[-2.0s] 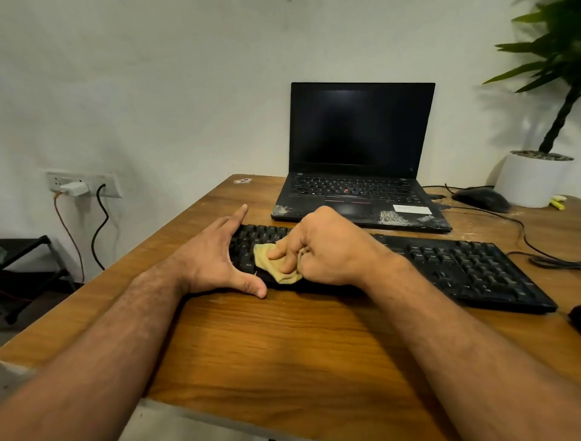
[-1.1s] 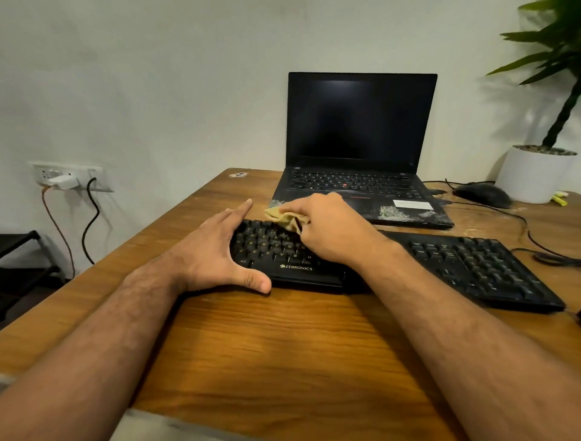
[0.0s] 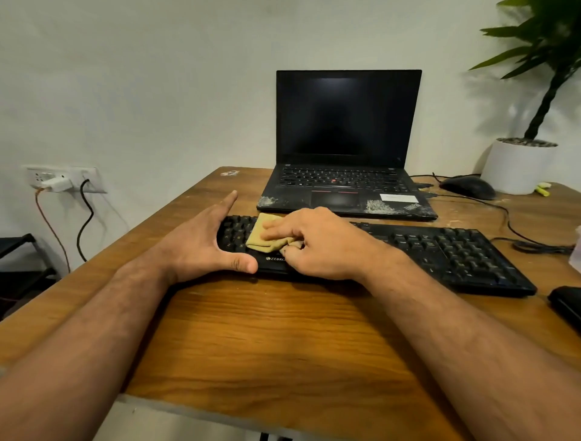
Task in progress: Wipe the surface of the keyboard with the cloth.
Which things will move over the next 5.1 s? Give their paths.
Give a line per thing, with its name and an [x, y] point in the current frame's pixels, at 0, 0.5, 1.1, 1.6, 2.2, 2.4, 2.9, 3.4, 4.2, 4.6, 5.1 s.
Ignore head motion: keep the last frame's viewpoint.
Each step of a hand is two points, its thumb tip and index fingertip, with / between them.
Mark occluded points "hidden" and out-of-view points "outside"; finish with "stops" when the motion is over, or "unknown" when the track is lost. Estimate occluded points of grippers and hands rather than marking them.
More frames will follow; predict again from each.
yellow cleaning cloth: [269, 235] [274, 229] [267, 250] [279, 242] [291, 226] [291, 250] [304, 229] [288, 224] [290, 249] [301, 247] [299, 217]
left hand: [261, 267]/[240, 189] [262, 278]/[249, 190] [259, 280]/[252, 198] [274, 271]/[261, 200] [273, 273]/[257, 200] [281, 280]/[271, 198] [274, 283]/[262, 204] [279, 267]/[259, 202] [285, 285]/[270, 200] [284, 277]/[268, 199] [288, 277]/[273, 198]
right hand: [289, 248]/[257, 236] [296, 229]/[260, 212] [306, 257]/[258, 253] [306, 238]/[263, 234] [304, 220]/[282, 209] [319, 245]/[278, 246] [325, 237]/[288, 228] [299, 225]/[284, 217] [318, 246]/[275, 249] [333, 243]/[300, 254] [323, 225]/[284, 212]

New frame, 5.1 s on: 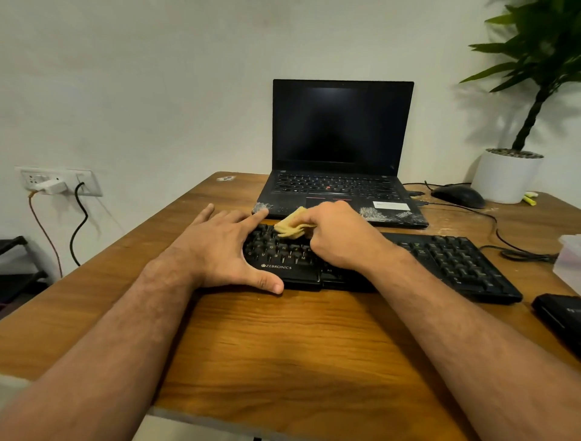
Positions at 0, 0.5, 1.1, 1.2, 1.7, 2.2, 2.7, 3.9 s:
yellow cleaning cloth: [293, 224] [267, 250] [291, 239] [288, 242] [297, 238] [306, 234] [283, 236] [315, 227]
left hand: [281, 283]/[268, 204] [281, 284]/[267, 204] [279, 287]/[265, 204] [280, 287]/[264, 203] [280, 287]/[266, 203] [280, 286]/[266, 203] [280, 287]/[266, 204] [298, 286]/[279, 206]
right hand: [317, 232]/[279, 219] [280, 251]/[257, 244] [306, 226]/[283, 218] [305, 240]/[280, 229] [290, 223]/[296, 219] [298, 228]/[295, 198] [296, 229]/[279, 226] [322, 212]/[306, 202]

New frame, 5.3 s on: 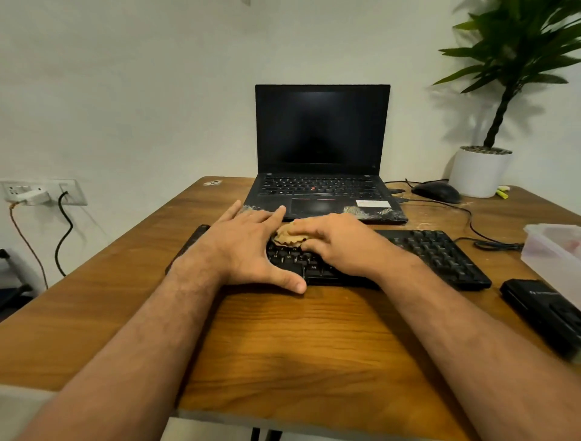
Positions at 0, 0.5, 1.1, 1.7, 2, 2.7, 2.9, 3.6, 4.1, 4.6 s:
yellow cleaning cloth: [290, 236] [323, 224] [322, 281] [334, 260] [343, 266] [332, 238] [363, 219] [380, 225] [393, 230] [385, 228]
left hand: [303, 284]/[285, 203] [302, 283]/[279, 206] [310, 295]/[290, 206] [323, 286]/[297, 211] [323, 284]/[297, 210] [331, 289]/[308, 205] [326, 284]/[306, 206] [360, 293]/[342, 207] [352, 288]/[328, 223] [354, 286]/[330, 224]
right hand: [304, 239]/[281, 223] [342, 225]/[321, 217] [349, 270]/[310, 273] [365, 252]/[325, 252] [370, 254]/[335, 258] [360, 236]/[326, 224] [383, 224]/[356, 211] [399, 224]/[371, 217] [405, 220]/[390, 221] [401, 229]/[375, 222]

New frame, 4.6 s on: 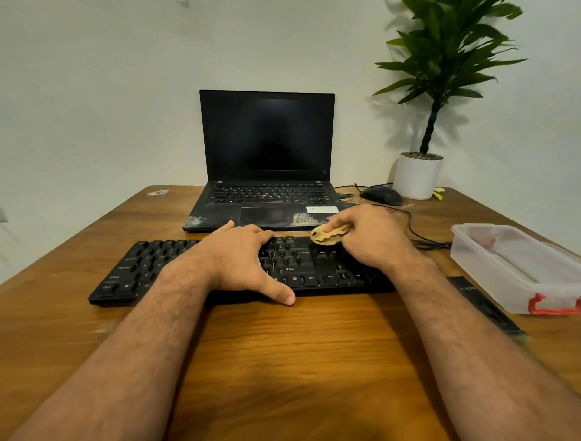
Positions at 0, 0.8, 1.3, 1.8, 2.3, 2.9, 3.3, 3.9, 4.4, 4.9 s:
yellow cleaning cloth: [329, 235] [315, 250] [331, 249] [329, 254] [329, 268] [346, 254] [342, 257] [325, 246] [387, 197] [351, 229]
left hand: [295, 297]/[278, 233] [302, 293]/[278, 220] [300, 292]/[279, 219] [300, 293]/[279, 220] [299, 293]/[278, 223] [302, 294]/[277, 223] [300, 293]/[277, 224] [299, 295]/[278, 223] [306, 293]/[286, 224] [337, 288]/[319, 236]
right hand: [344, 235]/[319, 229] [341, 248]/[310, 241] [350, 250]/[325, 244] [353, 250]/[325, 253] [356, 265]/[326, 269] [366, 254]/[341, 256] [365, 252]/[346, 262] [349, 243]/[319, 233] [407, 207]/[396, 179] [362, 232]/[358, 231]

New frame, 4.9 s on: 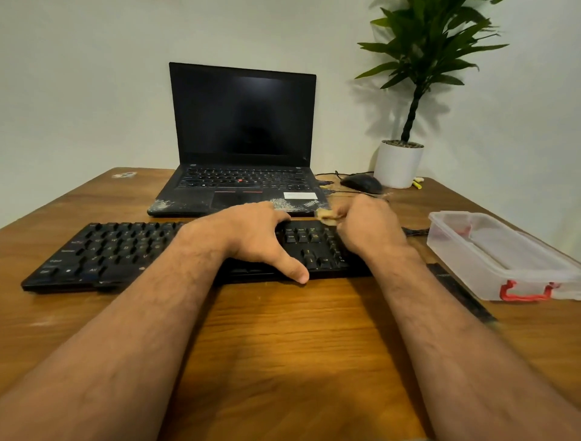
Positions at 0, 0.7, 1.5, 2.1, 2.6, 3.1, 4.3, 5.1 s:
yellow cleaning cloth: [328, 216] [334, 222] [327, 229] [333, 227] [330, 247] [317, 262] [312, 236] [335, 235]
left hand: [309, 275]/[295, 222] [303, 282]/[289, 210] [301, 279]/[285, 209] [301, 279]/[284, 210] [298, 284]/[281, 208] [298, 284]/[281, 207] stops
right hand: [339, 218]/[335, 217] [353, 226]/[341, 219] [338, 226]/[330, 216] [351, 242]/[332, 213] [358, 251]/[328, 241] [339, 257]/[311, 263] [330, 232]/[301, 231] [348, 235]/[336, 227]

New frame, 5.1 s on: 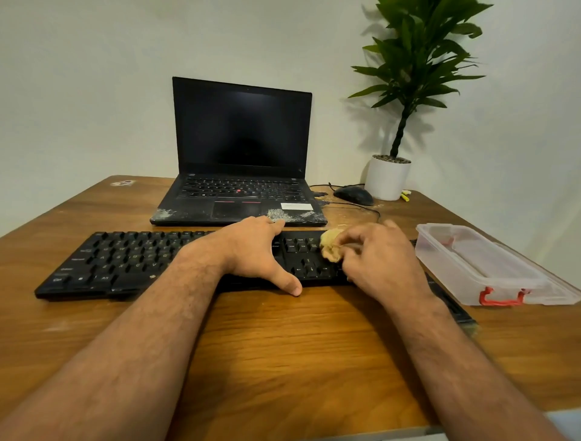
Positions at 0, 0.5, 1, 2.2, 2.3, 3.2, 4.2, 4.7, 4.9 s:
yellow cleaning cloth: [332, 245] [367, 251] [363, 236] [322, 239] [339, 229] [342, 226] [329, 253] [381, 280] [367, 314]
left hand: [298, 291]/[284, 216] [298, 291]/[285, 217] [299, 290]/[286, 217] [300, 292]/[279, 207] [301, 292]/[280, 207] [277, 293]/[261, 206] [286, 290]/[258, 208] [278, 302]/[250, 223] [263, 311]/[236, 240]
right hand: [344, 245]/[333, 237] [364, 246]/[372, 220] [368, 239]/[366, 221] [336, 237]/[325, 229] [345, 237]/[337, 225] [355, 225]/[355, 228] [346, 265]/[330, 240] [398, 290]/[390, 257] [377, 320]/[377, 294]

